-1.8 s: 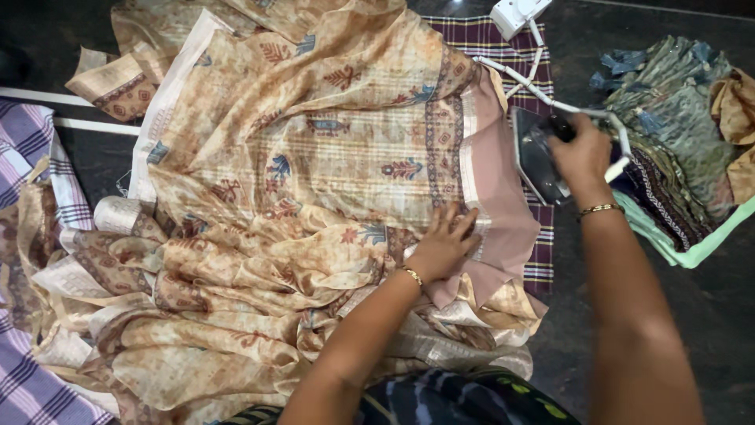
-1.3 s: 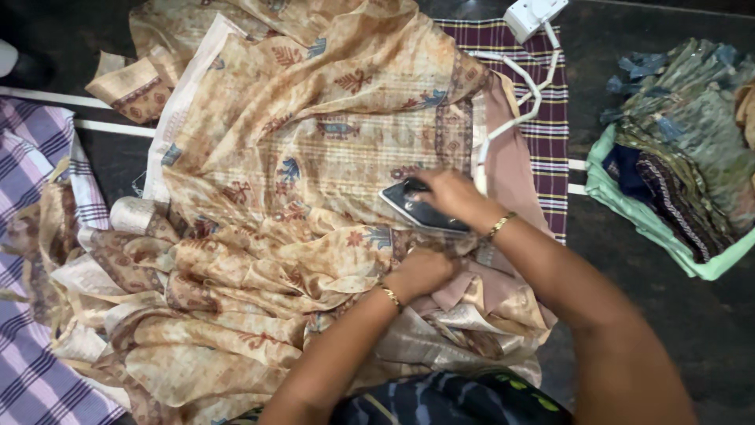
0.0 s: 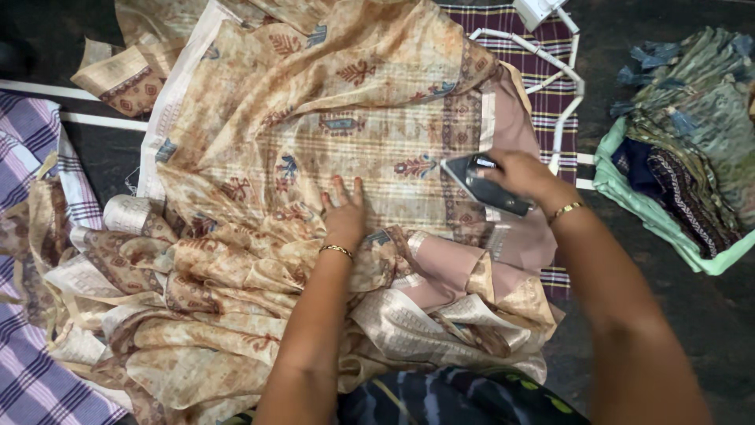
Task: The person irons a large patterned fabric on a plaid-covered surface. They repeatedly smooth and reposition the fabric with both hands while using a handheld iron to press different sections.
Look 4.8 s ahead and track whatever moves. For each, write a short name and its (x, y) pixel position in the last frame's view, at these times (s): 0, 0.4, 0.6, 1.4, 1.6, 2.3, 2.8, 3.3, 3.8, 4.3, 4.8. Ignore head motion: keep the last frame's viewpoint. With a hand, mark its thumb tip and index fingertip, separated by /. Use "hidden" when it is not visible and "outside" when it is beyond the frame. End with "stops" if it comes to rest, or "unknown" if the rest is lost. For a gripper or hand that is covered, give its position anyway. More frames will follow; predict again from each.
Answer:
black electric iron with white cord: (487, 183) (496, 216) (488, 205) (443, 134) (438, 146) (423, 191) (490, 146) (544, 164) (538, 186) (536, 151) (518, 181)
left hand: (355, 217)/(356, 177) (345, 217)/(350, 177) (345, 215)/(347, 176) (346, 216)/(347, 177) (341, 217)/(348, 176) (370, 211)/(347, 166) (372, 218)/(345, 166) (372, 219)/(345, 166) (374, 187)/(361, 166) (420, 206)/(425, 172) (420, 219)/(427, 167)
right hand: (481, 173)/(486, 157) (491, 230)/(487, 213) (482, 203)/(483, 183) (434, 112)/(450, 102) (429, 126)/(442, 114) (411, 180)/(422, 167) (489, 126)/(507, 118) (553, 139)/(574, 134) (546, 162)/(567, 161) (544, 125)/(564, 121) (517, 158)/(539, 151)

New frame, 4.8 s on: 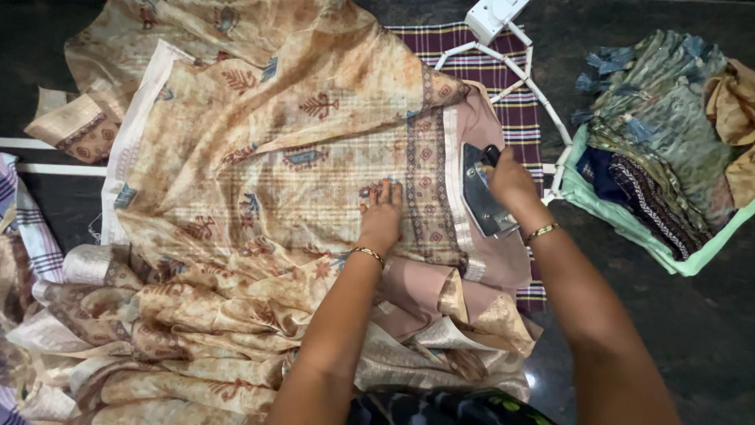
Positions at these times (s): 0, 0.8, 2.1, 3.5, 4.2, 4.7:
black electric iron with white cord: (488, 189) (489, 145) (452, 200) (372, 222) (399, 156) (393, 115)
beige patterned saree with pink border: (290, 238) (290, 238) (290, 238) (290, 238) (290, 238) (289, 223)
left hand: (394, 235)/(396, 182) (397, 239)/(400, 186) (355, 221)/(353, 172) (299, 242)/(291, 199) (298, 245)/(304, 213) (293, 150)/(287, 134)
right hand: (485, 166)/(508, 157) (492, 120)/(511, 112) (445, 180)/(464, 171) (358, 219)/(364, 198) (387, 137)/(401, 117) (385, 96)/(397, 79)

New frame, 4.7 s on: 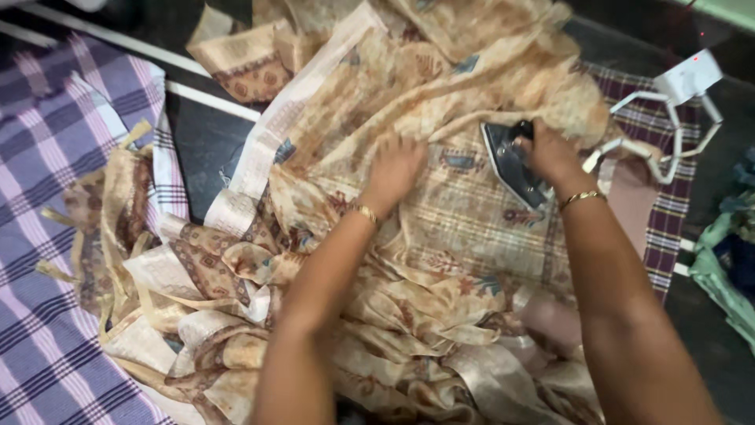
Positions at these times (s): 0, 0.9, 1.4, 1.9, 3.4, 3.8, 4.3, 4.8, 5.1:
black electric iron with white cord: (516, 162) (475, 166) (460, 113) (513, 135) (459, 247) (463, 216) (404, 214) (459, 146) (493, 127)
beige patterned saree with pink border: (395, 236) (418, 217) (420, 210) (427, 221) (415, 247) (421, 247) (412, 237) (419, 229) (417, 222)
left hand: (417, 163)/(416, 144) (370, 70)/(371, 57) (405, 114)/(411, 95) (383, 187)/(393, 153) (382, 261)/(383, 249) (376, 277)/(383, 273) (351, 173)/(353, 168) (353, 135)/(357, 124) (326, 100)/(332, 89)
right hand: (517, 143)/(533, 131) (474, 158)/(486, 141) (456, 93)/(474, 75) (515, 112)/(540, 98) (453, 248)/(468, 233) (451, 198)/(470, 179) (393, 210)/(400, 191) (451, 129)/(467, 114) (490, 104)/(512, 93)

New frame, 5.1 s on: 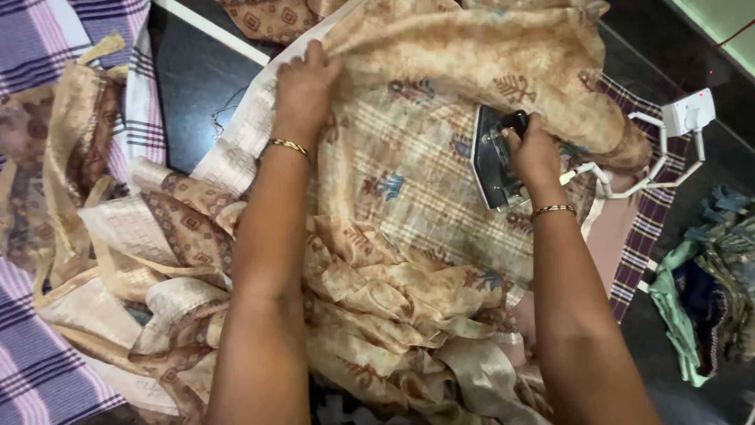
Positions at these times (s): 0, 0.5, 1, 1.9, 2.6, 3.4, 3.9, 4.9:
black electric iron with white cord: (500, 156) (464, 159) (379, 136) (352, 180) (443, 190) (535, 222) (578, 273) (621, 271)
beige patterned saree with pink border: (399, 236) (399, 235) (396, 243) (375, 250) (384, 256) (384, 256) (384, 256) (396, 248)
left hand: (326, 78)/(336, 66) (300, 62)/(312, 39) (302, 45)/(310, 16) (276, 143)/(245, 126) (298, 162)/(295, 139) (456, 277)/(470, 226) (459, 256)/(460, 232) (510, 297)/(508, 290)
right hand: (504, 132)/(528, 126) (460, 134)/(482, 122) (362, 112)/(377, 89) (321, 185)/(332, 159) (442, 189)/(463, 172) (575, 221)/(608, 205) (632, 277)/(652, 277) (513, 241)/(526, 217)

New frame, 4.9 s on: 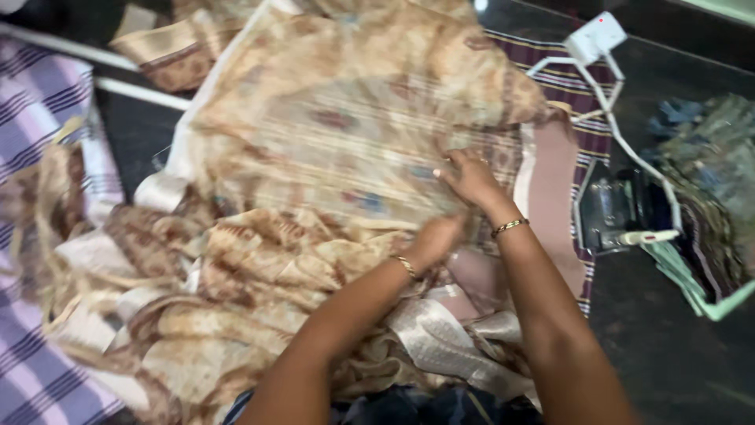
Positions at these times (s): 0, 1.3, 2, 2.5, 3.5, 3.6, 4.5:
beige patterned saree with pink border: (354, 218) (342, 218) (330, 191) (321, 182) (316, 184) (319, 185) (330, 205)
left hand: (456, 228)/(456, 224) (271, 261)/(270, 258) (236, 91)/(239, 84) (197, 53)/(188, 39) (223, 151)/(213, 126) (214, 164)/(204, 127) (260, 199)/(253, 159)
right hand: (443, 178)/(449, 154) (458, 217)/(461, 214) (392, 90)/(382, 68) (417, 26)/(413, 11) (376, 147)/(406, 121) (385, 150)/(417, 123) (369, 248)/(361, 216)

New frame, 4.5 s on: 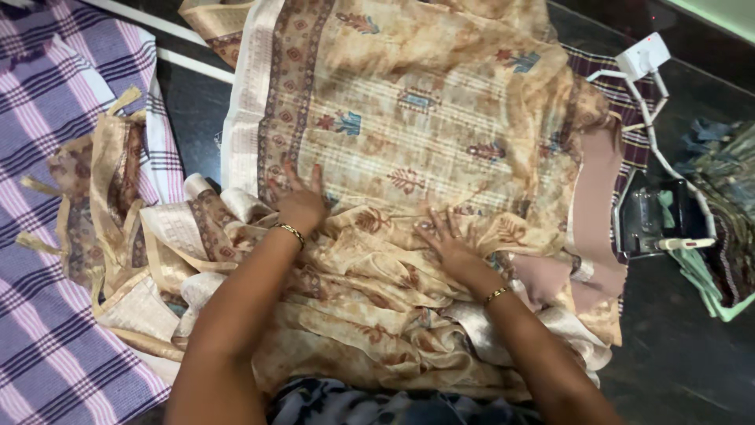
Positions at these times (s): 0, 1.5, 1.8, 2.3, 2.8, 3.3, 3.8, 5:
black electric iron with white cord: (654, 217) (654, 217) (654, 217) (654, 217) (654, 217) (606, 216) (599, 220) (446, 183)
beige patterned saree with pink border: (383, 213) (368, 216) (371, 223) (371, 217) (369, 217) (373, 210) stops
left hand: (318, 203)/(314, 163) (422, 264)/(420, 259) (440, 248)/(441, 234) (453, 264)/(458, 252) (473, 246)/(470, 215) (469, 240)/(483, 215) (464, 246)/(474, 223) (472, 266)/(496, 244)
right hand: (423, 258)/(415, 225) (466, 264)/(459, 242) (473, 244)/(468, 222) (491, 230)/(491, 217) (518, 224)/(510, 214) (612, 195)/(638, 185) (606, 200)/(626, 201) (432, 175)/(429, 151)

